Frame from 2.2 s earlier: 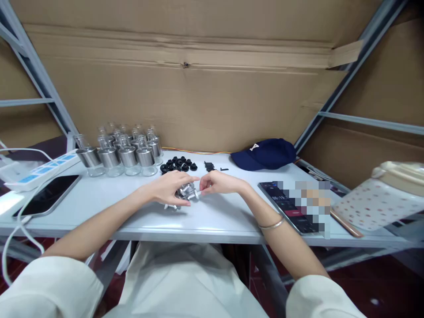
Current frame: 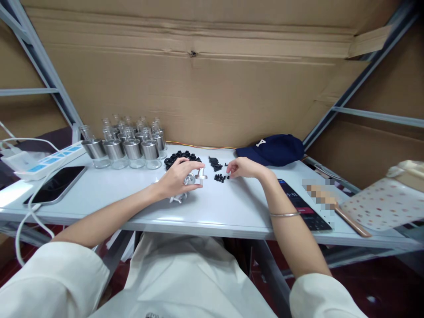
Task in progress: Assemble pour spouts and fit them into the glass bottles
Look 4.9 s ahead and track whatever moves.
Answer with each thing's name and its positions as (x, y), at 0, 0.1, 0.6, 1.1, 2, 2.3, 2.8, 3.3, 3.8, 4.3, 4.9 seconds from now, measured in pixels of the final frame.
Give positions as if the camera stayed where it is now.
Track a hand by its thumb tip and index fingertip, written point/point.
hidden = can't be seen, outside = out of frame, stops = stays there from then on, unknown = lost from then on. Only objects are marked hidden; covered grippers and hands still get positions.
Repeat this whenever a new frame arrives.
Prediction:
silver pour spout body: (201, 176) (201, 176) (202, 177) (203, 177) (205, 170) (206, 170) (208, 172) (209, 172) (204, 164) (205, 165) (205, 162)
small black spout tip: (228, 177) (227, 177) (215, 162) (209, 167) (211, 167) (212, 168) (214, 169) (214, 170) (208, 160) hidden hidden
left hand: (200, 186)/(204, 169) (201, 186)/(204, 170) (202, 188)/(206, 171) (202, 188)/(207, 174) (200, 185)/(208, 177) (200, 186)/(210, 178) (200, 186)/(211, 179) (201, 187)/(209, 179) (198, 178)/(206, 169) (199, 181)/(207, 173) (181, 156)/(188, 153)
right hand: (231, 178)/(229, 176) (231, 180)/(228, 177) (218, 161)/(215, 161) (209, 166)/(212, 168) (213, 168)/(206, 166) (212, 167)/(205, 165) (217, 171)/(207, 171) (215, 173)/(203, 172) (209, 159)/(208, 167) (206, 162)/(212, 172) (210, 154)/(211, 166)

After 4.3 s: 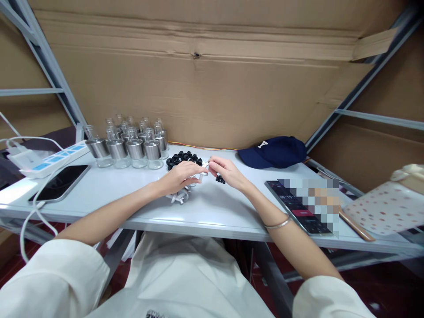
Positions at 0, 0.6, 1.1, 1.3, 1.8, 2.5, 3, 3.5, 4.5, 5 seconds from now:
silver pour spout body: (207, 166) (208, 163) (211, 157) (211, 158) (218, 164) (212, 177) (211, 178) (208, 166) (204, 170) (204, 172)
black round stopper: hidden hidden (170, 165) (171, 164) (187, 159) (201, 170) (200, 172) (197, 166) (198, 170) (198, 172)
left hand: (200, 181)/(208, 174) (183, 157)/(190, 154) (166, 164)/(173, 165) (166, 164)/(172, 165) (188, 162)/(187, 158) (198, 176)/(198, 167) (197, 176)/(200, 171) (195, 173)/(195, 165) (196, 174)/(197, 168) (198, 176)/(197, 172)
right hand: (208, 162)/(214, 173) (212, 155)/(213, 166) (214, 152)/(214, 157) (214, 153)/(214, 158) (221, 157)/(223, 160) (202, 168)/(205, 174) (201, 169)/(205, 174) (210, 156)/(211, 162) (205, 169)/(211, 170) (205, 173)/(210, 173)

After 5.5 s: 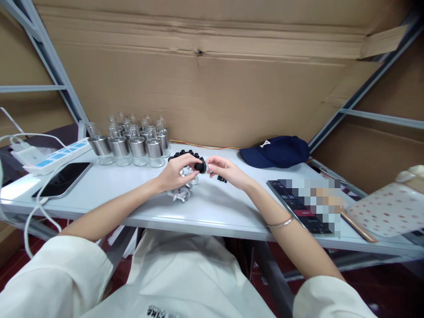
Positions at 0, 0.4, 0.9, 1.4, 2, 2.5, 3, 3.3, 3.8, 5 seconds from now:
black round stopper: (199, 167) (200, 170) (201, 169) (202, 170) (202, 174) (200, 174) (200, 174) (199, 176) (199, 178) (201, 169)
left hand: (198, 172)/(202, 165) (201, 175)/(200, 169) (200, 169)/(202, 165) (201, 172)/(203, 165) (200, 178)/(202, 170) (198, 179)/(199, 171) (197, 179)/(200, 171) (196, 182)/(198, 175) (196, 183)/(197, 178) (201, 174)/(198, 165)
right hand: (206, 167)/(206, 167) (202, 172)/(200, 168) (202, 172)/(202, 167) (203, 173)/(203, 167) (204, 179)/(204, 170) (201, 180)/(204, 171) (203, 181)/(204, 171) (203, 183)/(204, 174) (203, 183)/(204, 175) (212, 165)/(211, 163)

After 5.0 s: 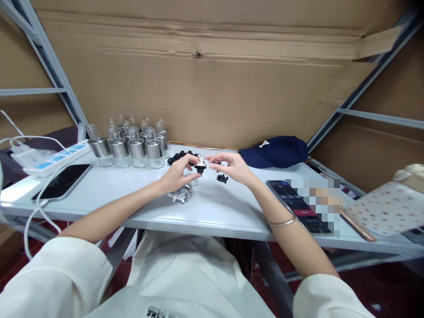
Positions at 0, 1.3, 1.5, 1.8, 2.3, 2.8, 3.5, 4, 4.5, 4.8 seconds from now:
silver pour spout body: (201, 163) (205, 168) (206, 168) (206, 166) (205, 163) (204, 163) (203, 164) (204, 163) (214, 153) (215, 152)
black round stopper: (200, 170) (202, 176) (202, 177) (202, 175) (202, 173) (200, 171) (200, 171) (199, 172) (210, 160) (211, 158)
black spout flip lid: hidden (208, 158) (208, 157) (208, 159) (205, 158) (202, 156) (202, 156) (204, 158) (218, 144) (219, 142)
left hand: (200, 175)/(198, 166) (201, 181)/(207, 174) (201, 182)/(208, 175) (201, 181)/(208, 173) (201, 178)/(207, 168) (199, 176)/(202, 165) (199, 176)/(203, 165) (199, 176)/(206, 169) (156, 135)/(146, 116) (157, 140)/(154, 128)
right hand: (211, 166)/(210, 164) (213, 159)/(213, 160) (212, 159)/(212, 161) (211, 161)/(210, 162) (209, 163)/(205, 158) (203, 171)/(201, 157) (204, 172)/(205, 161) (202, 174)/(201, 165) (214, 156)/(213, 147) (215, 155)/(215, 148)

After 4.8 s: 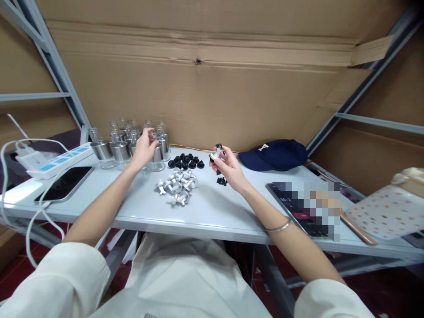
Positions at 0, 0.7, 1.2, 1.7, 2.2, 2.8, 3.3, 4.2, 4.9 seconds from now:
silver pour spout body: (215, 155) (229, 147) (232, 147) (233, 147) (226, 150) (223, 153) (223, 157) (224, 161) (223, 147)
black round stopper: (211, 161) (224, 156) (229, 156) (229, 156) (224, 159) (222, 163) hidden hidden hidden
black spout flip lid: (219, 146) (231, 139) (234, 137) (237, 136) (228, 140) (222, 142) (223, 146) (225, 150) (225, 133)
glass bottle with steel sleeve: (156, 153) (212, 171) (219, 188) (217, 187) (216, 187) (214, 188) (214, 190) (215, 192) (214, 179)
left hand: (158, 143)/(156, 131) (219, 156)/(215, 142) (227, 180)/(222, 155) (226, 181)/(225, 144) (226, 180)/(225, 148) (224, 177)/(216, 159) (225, 178)/(215, 163) (221, 177)/(217, 162) (222, 167)/(222, 148)
right hand: (215, 158)/(215, 151) (227, 150)/(225, 151) (234, 155)/(240, 142) (239, 156)/(229, 148) (228, 167)/(225, 148) (220, 168)/(219, 157) (220, 168)/(223, 162) (225, 173)/(230, 165) (236, 167)/(237, 157)

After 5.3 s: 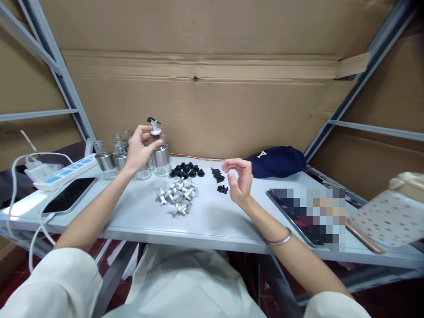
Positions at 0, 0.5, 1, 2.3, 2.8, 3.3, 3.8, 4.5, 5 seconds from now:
silver pour spout body: (155, 129) (153, 142) stops
black spout flip lid: (153, 120) (151, 135) stops
glass bottle with steel sleeve: (160, 155) (157, 163) stops
silver pour spout body: hidden hidden hidden (196, 174) (200, 176) (202, 179) (205, 183) stops
left hand: (163, 142)/(154, 131) (159, 152)/(151, 143) (174, 157)/(176, 151) (195, 180)/(199, 168) (200, 186)/(204, 173) (202, 190)/(207, 177) (204, 197)/(208, 189) stops
right hand: (230, 173)/(230, 166) (224, 171)/(224, 166) (211, 166)/(209, 163) (203, 176)/(205, 177) (203, 175)/(206, 173) (205, 174)/(207, 172) (212, 172)/(211, 174) (232, 191)/(228, 191) (233, 191)/(229, 191)

